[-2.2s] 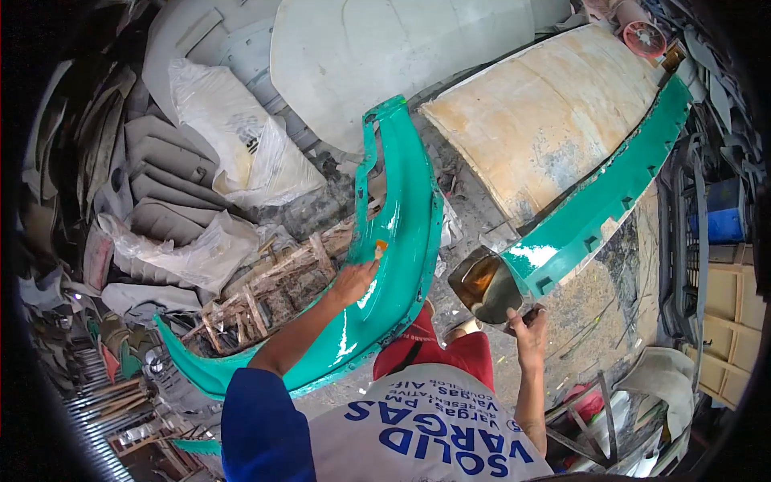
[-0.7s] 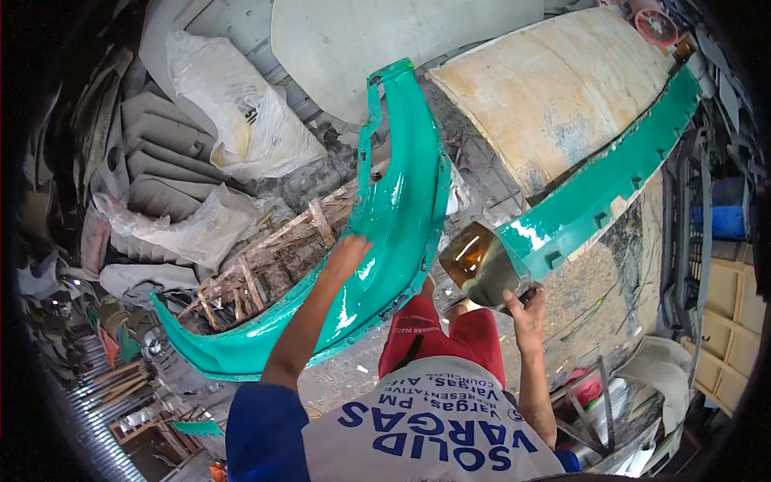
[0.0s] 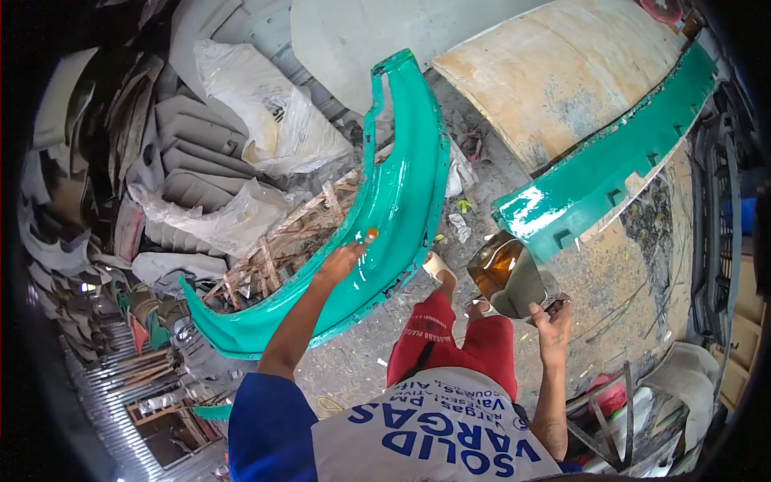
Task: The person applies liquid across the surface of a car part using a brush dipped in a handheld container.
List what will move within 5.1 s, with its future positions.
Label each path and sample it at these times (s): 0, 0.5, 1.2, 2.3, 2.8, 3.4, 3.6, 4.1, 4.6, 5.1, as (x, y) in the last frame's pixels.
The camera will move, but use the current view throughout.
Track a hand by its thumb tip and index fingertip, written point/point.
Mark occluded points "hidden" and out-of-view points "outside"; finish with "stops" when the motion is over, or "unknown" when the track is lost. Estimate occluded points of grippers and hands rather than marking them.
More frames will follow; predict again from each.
small paintbrush: (367, 239) (390, 157) (382, 202) (382, 222) (394, 235) (394, 234) (380, 259) (400, 168) (368, 269) (385, 183)
cut-open metal can: (508, 276) (484, 297) (459, 288) (429, 270) (450, 285) (449, 281) (448, 280) (459, 298) (450, 288) (450, 295)
left hand: (360, 255)/(368, 242) (391, 150)/(391, 158) (380, 196)/(381, 202) (370, 228)/(377, 220) (389, 224)/(394, 226) (386, 241)/(393, 233) (374, 265)/(381, 260) (394, 167)/(402, 163) (363, 266)/(374, 267) (379, 188)/(386, 182)
right hand: (531, 306)/(546, 299) (498, 332)/(519, 323) (469, 324)/(489, 321) (431, 292)/(465, 296) (456, 313)/(475, 317) (458, 309)/(474, 320) (458, 308)/(472, 315) (464, 327)/(482, 331) (460, 317)/(476, 322) (460, 326)/(480, 328)

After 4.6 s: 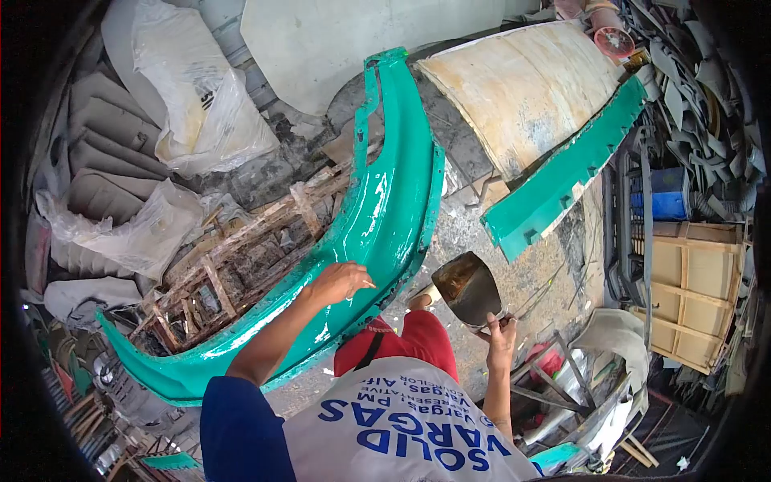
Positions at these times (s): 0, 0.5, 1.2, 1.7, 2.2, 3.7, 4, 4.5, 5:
small paintbrush: (367, 283) (390, 189) (376, 232) (380, 213) (352, 288) (356, 292) (353, 250) (448, 273) (378, 276)
cut-open metal can: (469, 290) (470, 297) (469, 296) (471, 297) (468, 293) (486, 287) (488, 287) (468, 278) (448, 274)
left hand: (361, 281)/(375, 280) (384, 195)/(390, 188) (371, 223)/(376, 226) (371, 225)/(384, 216) (347, 295)/(348, 293) (356, 297)/(357, 294) (354, 254)/(353, 253) (448, 276)/(451, 270) (364, 273)/(369, 272)
right hand: (490, 314)/(496, 315) (493, 321)/(500, 319) (492, 322)/(499, 321) (494, 322)/(498, 322) (493, 318)/(499, 311) (509, 304)/(519, 295) (512, 304)/(521, 293) (483, 298)/(497, 287) (461, 297)/(479, 290)

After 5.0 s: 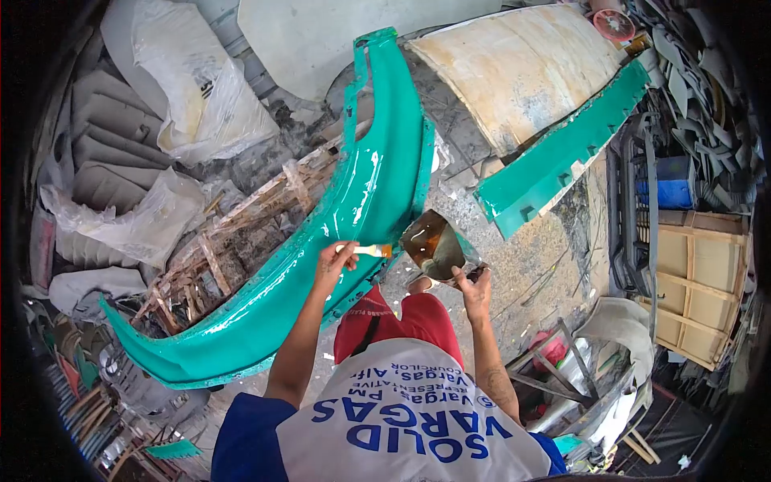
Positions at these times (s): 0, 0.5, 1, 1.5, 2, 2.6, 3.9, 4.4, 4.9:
small paintbrush: (366, 249) (372, 244) (404, 170) (404, 143) (351, 277) (382, 233) (334, 297) (343, 296) (303, 310)
cut-open metal can: (438, 247) (459, 259) (474, 287) (472, 290) (444, 276) (442, 289) (414, 316) (383, 318) (380, 319)
left hand: (352, 246)/(358, 245) (378, 222)/(371, 233) (405, 147)/(401, 159) (401, 137)/(399, 141) (355, 274)/(350, 272) (379, 232)/(377, 230) (326, 290)/(327, 292) (332, 291)/(338, 289) (295, 306)/(296, 305)
right hand: (452, 271)/(471, 265) (477, 284)/(486, 278) (490, 317)/(499, 309) (487, 319)/(495, 315) (461, 300)/(470, 294) (459, 311)/(466, 307) (429, 337)/(444, 326) (389, 345)/(415, 336) (391, 351)/(409, 344)

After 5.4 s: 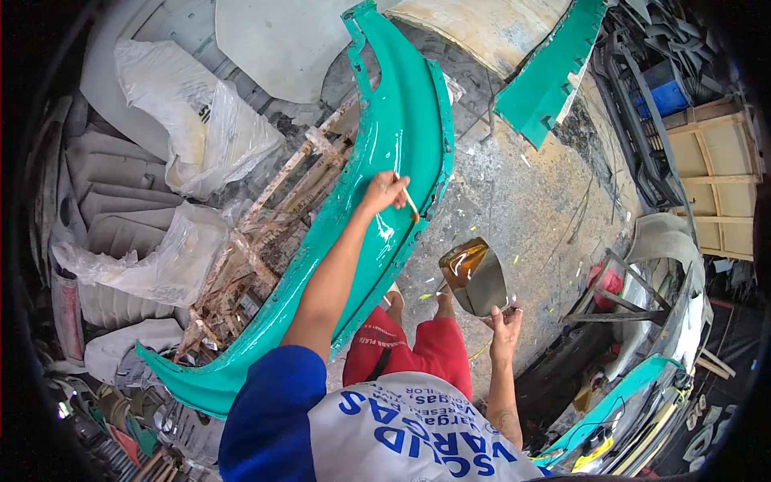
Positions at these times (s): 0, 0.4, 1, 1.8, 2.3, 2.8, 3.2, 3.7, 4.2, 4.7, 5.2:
small paintbrush: (408, 200) (377, 256) (398, 183) (395, 166) (394, 212) (397, 222) (367, 174) (381, 248) (401, 201) (338, 195) (385, 126)
cut-open metal can: (475, 278) (475, 274) (488, 260) (514, 227) (515, 212) (525, 218) (520, 221) (485, 229) (436, 205) (429, 179) (506, 205)
left hand: (409, 179)/(403, 190) (373, 252)/(369, 255) (400, 169)/(394, 175) (385, 154)/(382, 164) (391, 204)/(385, 207) (400, 219)/(391, 220) (368, 171)/(366, 174) (376, 258)/(375, 252) (402, 207)/(399, 198) (319, 195)/(323, 204) (386, 129)/(388, 124)
right hand: (492, 307)/(507, 299) (499, 303)/(508, 295) (509, 288)/(522, 277) (538, 252)/(551, 235) (541, 234)/(550, 215) (546, 243)/(558, 228) (540, 247)/(553, 229) (508, 249)/(519, 239) (444, 223)/(466, 215) (440, 192)/(461, 188) (519, 229)/(532, 218)

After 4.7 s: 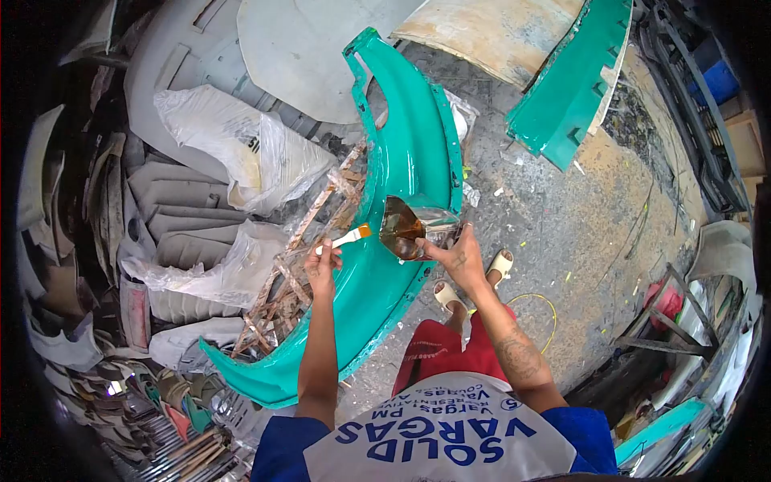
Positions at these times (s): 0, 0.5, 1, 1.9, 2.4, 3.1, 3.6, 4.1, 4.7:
small paintbrush: (346, 239) (377, 174) (382, 236) (393, 151) (401, 140) (395, 128) (384, 207) (393, 193) (372, 244)
cut-open metal can: (416, 229) (500, 251) (554, 257) (571, 229) (573, 224) (568, 230) (546, 263) (517, 292) (509, 291)
left hand: (328, 241)/(333, 247) (379, 178)/(382, 171) (379, 252)/(378, 250) (399, 170)/(395, 169) (397, 152)/(400, 143) (394, 140)/(394, 131) (379, 228)/(382, 222) (390, 211)/(392, 199) (369, 248)/(368, 246)
right hand: (423, 243)/(454, 233) (510, 279)/(536, 262) (561, 291)/(582, 275) (585, 265)/(605, 247) (586, 260)/(605, 239) (580, 265)/(600, 246) (553, 297)/(577, 279) (524, 328)/(552, 307) (519, 326)/(545, 303)

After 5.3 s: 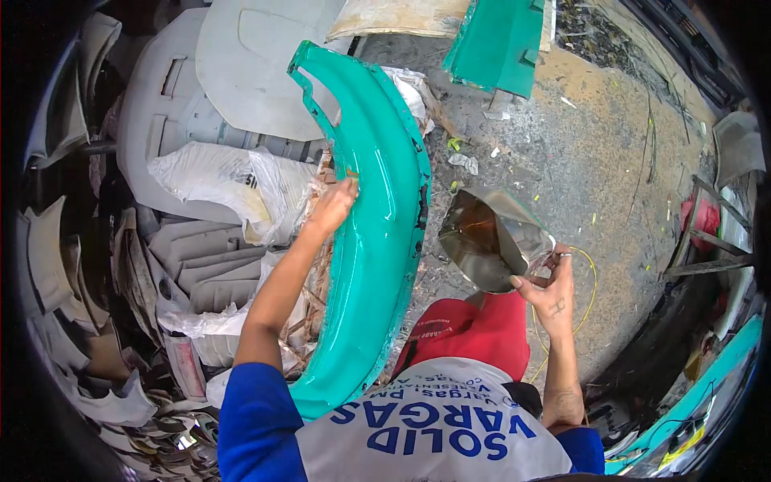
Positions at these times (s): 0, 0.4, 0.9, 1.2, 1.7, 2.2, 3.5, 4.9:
small paintbrush: (352, 177) (349, 232) (348, 213) (357, 248) (372, 218) (370, 224) (369, 298) (369, 231)
cut-open metal can: (494, 240) (493, 239) (465, 249) (459, 257) (461, 260) (446, 253) (428, 240) (504, 280)
left hand: (351, 192)/(354, 184) (343, 255)/(348, 241) (349, 230)/(351, 216) (356, 257)/(360, 245) (377, 230)/(379, 220) (374, 242)/(377, 230) (367, 300)/(373, 292) (366, 235)/(375, 231)
right hand: (513, 279)/(545, 248) (517, 278)/(546, 243) (495, 287)/(527, 251) (483, 285)/(513, 261) (483, 290)/(515, 260) (467, 279)/(499, 248) (451, 262)/(473, 242) (535, 320)/(559, 303)

